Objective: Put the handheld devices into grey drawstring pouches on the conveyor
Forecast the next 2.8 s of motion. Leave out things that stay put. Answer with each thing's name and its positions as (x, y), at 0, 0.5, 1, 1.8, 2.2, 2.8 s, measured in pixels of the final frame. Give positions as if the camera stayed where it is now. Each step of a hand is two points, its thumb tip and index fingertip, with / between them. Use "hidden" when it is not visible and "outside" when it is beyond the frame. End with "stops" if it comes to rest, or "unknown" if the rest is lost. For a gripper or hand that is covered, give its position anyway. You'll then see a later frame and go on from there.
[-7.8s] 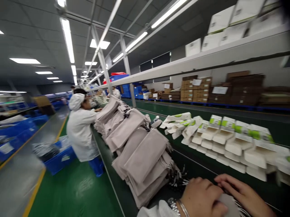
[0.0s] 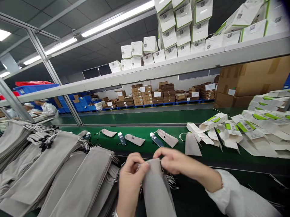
blue and white handheld device: (122, 139) (122, 139) (122, 139) (122, 139) (122, 139) (142, 131)
grey drawstring pouch: (156, 190) (182, 168) (212, 143) stops
grey drawstring pouch: hidden (160, 193) (160, 190) (158, 186) (189, 142) (189, 142)
left hand: (144, 160)/(140, 165) (147, 183)/(150, 182) (147, 182)/(146, 187) (135, 161)/(132, 164) (148, 182)/(152, 181) (147, 189)/(150, 190)
right hand: (162, 159)/(158, 157) (170, 125)/(172, 116) unknown

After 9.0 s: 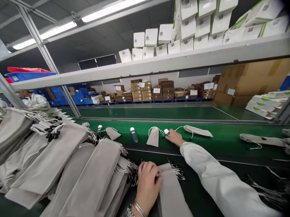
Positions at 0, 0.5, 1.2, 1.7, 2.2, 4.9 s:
blue and white handheld device: (167, 134) (175, 152) hidden hidden hidden hidden
blue and white handheld device: (134, 134) (134, 134) (134, 134) (149, 137) (172, 158) hidden
grey drawstring pouch: (172, 193) (182, 208) (210, 147) (178, 142) (178, 142) hidden
white and green carton: (125, 55) (125, 55) (125, 55) (125, 55) (125, 55) (110, 43)
stack of white and green cartons: (185, 31) (185, 31) (185, 31) (185, 31) (185, 31) (165, 25)
left hand: (156, 178)/(161, 177) (170, 177)/(167, 180) (161, 176)/(164, 175) (163, 186)/(163, 182) (181, 190)/(172, 188) (117, 39)/(116, 47)
right hand: (167, 136)/(170, 134) (171, 146)/(173, 132) (196, 115)/(195, 114) (148, 140)/(149, 135) (170, 146)/(170, 136) outside/(201, 1)

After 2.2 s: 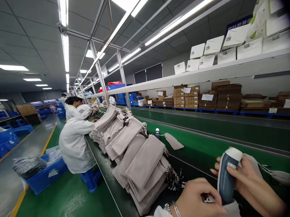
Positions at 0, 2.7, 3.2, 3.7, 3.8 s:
white and green carton: (180, 68) (168, 58) (172, 34) (211, 4) outside
stack of white and green cartons: (242, 42) (236, 41) (239, 40) (242, 40) (243, 39)
left hand: outside/(222, 209) (174, 51)/(172, 57) (176, 35)/(173, 40) outside/(213, 8) outside/(213, 6)
right hand: (225, 163)/(225, 152) outside unknown

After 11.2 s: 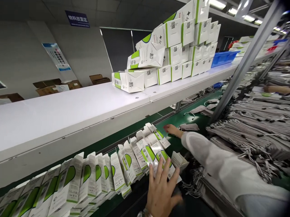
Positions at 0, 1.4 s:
stack of white and green cartons: (122, 168) (145, 143)
left hand: (183, 196)/(179, 169) (178, 142)/(180, 134)
right hand: (162, 128)/(162, 129) (179, 119)/(180, 118)

